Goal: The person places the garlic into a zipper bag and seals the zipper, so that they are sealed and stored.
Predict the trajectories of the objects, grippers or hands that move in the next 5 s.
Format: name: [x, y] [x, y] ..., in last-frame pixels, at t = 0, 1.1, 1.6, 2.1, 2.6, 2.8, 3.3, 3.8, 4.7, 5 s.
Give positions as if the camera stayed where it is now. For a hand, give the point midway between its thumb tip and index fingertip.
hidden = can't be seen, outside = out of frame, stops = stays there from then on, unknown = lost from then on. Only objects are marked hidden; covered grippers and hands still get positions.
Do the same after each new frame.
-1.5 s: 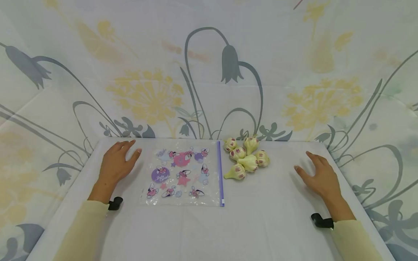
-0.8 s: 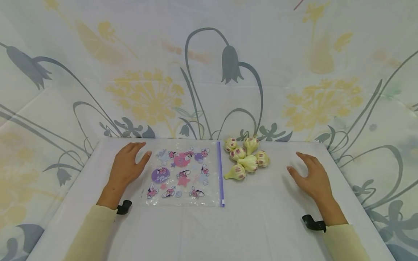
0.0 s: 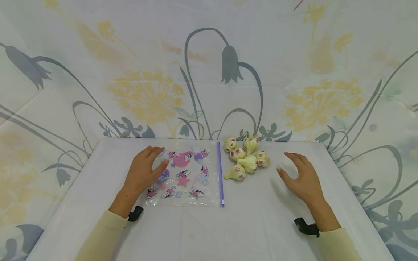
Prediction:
clear cartoon-printed zipper bag: [183, 173] [183, 173] [183, 173] [183, 173] [180, 173] [177, 173] [173, 173] stops
left hand: [168, 155] [198, 176] [205, 185] [206, 188] [203, 189] [200, 189] unknown
right hand: [282, 161] [261, 172] [245, 182] [234, 191] [224, 187] [220, 184] [215, 177] stops

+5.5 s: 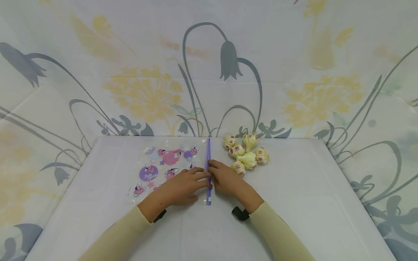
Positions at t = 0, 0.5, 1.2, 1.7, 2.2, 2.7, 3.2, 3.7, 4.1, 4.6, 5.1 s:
right hand: [211, 173] [210, 172] [210, 172] [210, 172] [210, 173] [211, 173] [211, 172] [210, 172] [214, 168] [225, 169] [234, 171]

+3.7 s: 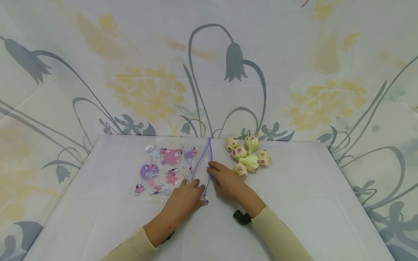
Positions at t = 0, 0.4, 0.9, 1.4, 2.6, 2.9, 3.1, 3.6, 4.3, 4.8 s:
garlic bulb: [240, 169] [240, 169] [240, 169] [240, 169] [230, 173] [225, 172] [222, 169] [213, 165] [208, 162] [206, 158]
right hand: [212, 173] [216, 170] [227, 170] [236, 172] [232, 173] [228, 171] [224, 169] [216, 166] [207, 159] [207, 158]

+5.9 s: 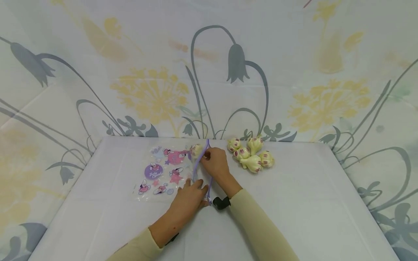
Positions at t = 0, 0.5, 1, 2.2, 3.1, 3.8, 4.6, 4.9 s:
garlic bulb: [253, 164] [253, 164] hidden [252, 164] [248, 163] [233, 166] [219, 166] [212, 165]
right hand: [205, 156] [214, 158] [231, 160] [255, 163] [251, 163] [235, 166] [221, 165] [216, 164]

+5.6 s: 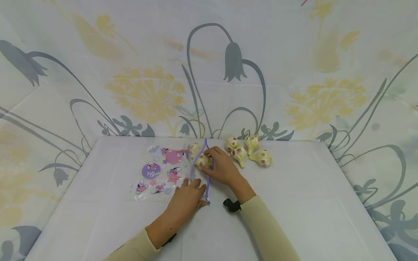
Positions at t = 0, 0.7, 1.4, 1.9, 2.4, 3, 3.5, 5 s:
garlic bulb: [203, 162] [199, 160] [195, 160] stops
right hand: [204, 161] [200, 159] [198, 157] [197, 157] [195, 157] [197, 159] [211, 158] [263, 151]

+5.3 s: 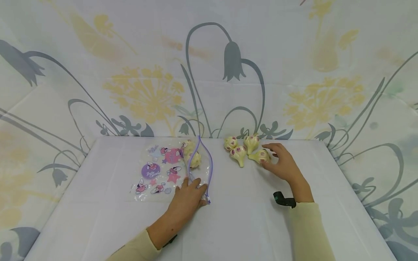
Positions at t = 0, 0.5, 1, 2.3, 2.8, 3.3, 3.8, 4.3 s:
garlic bulb: [262, 156] [263, 157] [265, 155] [250, 155] [235, 158] [222, 162] [208, 166] [202, 165]
right hand: [263, 154] [264, 155] [266, 154] [250, 154] [234, 158] [222, 162] [209, 165] [202, 165]

